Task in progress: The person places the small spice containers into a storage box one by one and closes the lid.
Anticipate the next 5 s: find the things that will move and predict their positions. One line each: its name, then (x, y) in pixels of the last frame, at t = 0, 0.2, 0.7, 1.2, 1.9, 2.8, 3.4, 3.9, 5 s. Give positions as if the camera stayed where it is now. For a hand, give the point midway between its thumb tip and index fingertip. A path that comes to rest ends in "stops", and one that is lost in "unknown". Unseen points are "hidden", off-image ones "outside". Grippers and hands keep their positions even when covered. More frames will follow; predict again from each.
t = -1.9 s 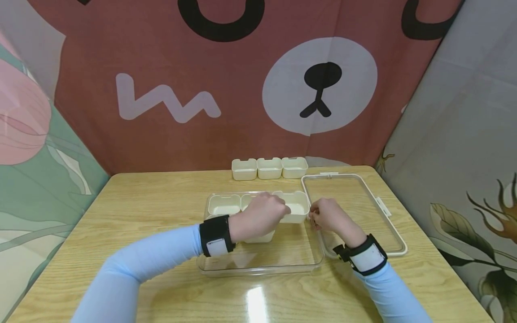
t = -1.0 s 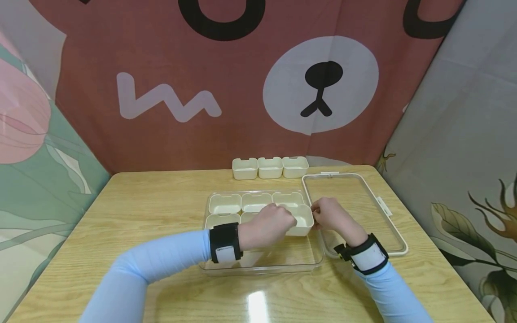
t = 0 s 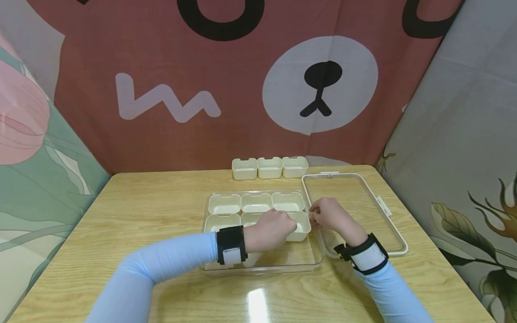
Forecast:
left hand: (286, 232) (285, 232) (285, 232) (284, 232) (284, 232) (288, 231) (283, 215) (268, 187) (250, 165)

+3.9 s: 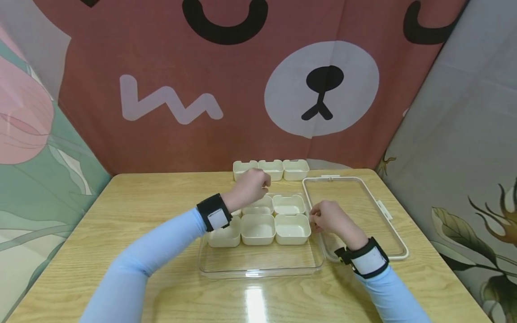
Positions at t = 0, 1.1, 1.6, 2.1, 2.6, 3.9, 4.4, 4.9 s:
left hand: (270, 189) (252, 167) (248, 167) (247, 168) (247, 168) (244, 168) (244, 174) (244, 180)

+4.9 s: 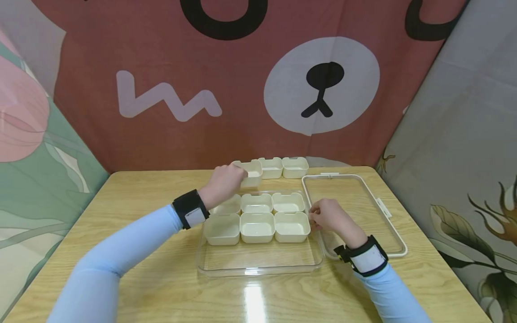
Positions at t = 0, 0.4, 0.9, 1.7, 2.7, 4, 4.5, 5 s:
small cream spice container: (249, 174) (246, 181) (239, 189) (234, 205) (231, 240) (227, 252) stops
left hand: (243, 179) (238, 188) (231, 198) (221, 217) (214, 253) (213, 265) stops

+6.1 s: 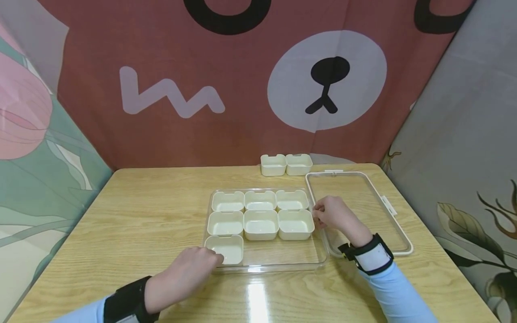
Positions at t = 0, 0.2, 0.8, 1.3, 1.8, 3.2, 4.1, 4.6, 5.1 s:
left hand: (210, 267) (210, 266) (210, 266) (211, 266) (221, 260) (250, 180) (268, 160) (271, 161) (268, 164)

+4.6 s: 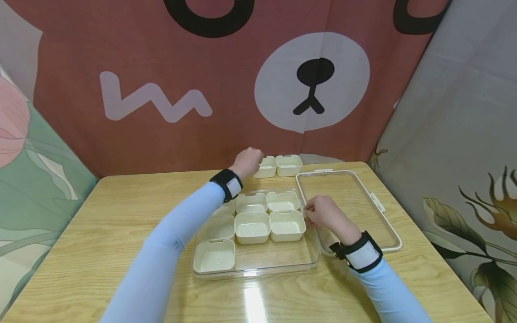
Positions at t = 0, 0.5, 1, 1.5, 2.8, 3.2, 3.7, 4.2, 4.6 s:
left hand: (261, 163) (258, 166) (259, 167) (262, 164) (260, 163) (257, 162) (260, 167) (258, 173) (256, 179)

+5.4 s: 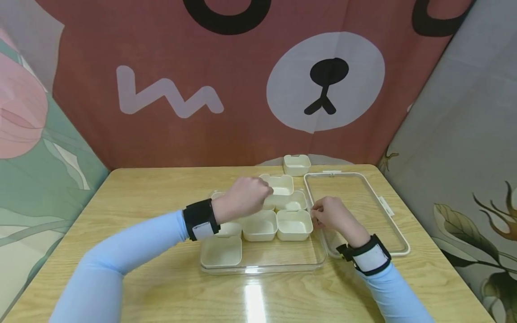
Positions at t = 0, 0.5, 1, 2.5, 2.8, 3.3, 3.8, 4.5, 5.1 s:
small cream spice container: (277, 189) (276, 202) (272, 214) (265, 245) (264, 246) (263, 247) stops
left hand: (265, 195) (259, 208) (254, 221) (242, 255) (242, 256) (244, 259) (244, 261) stops

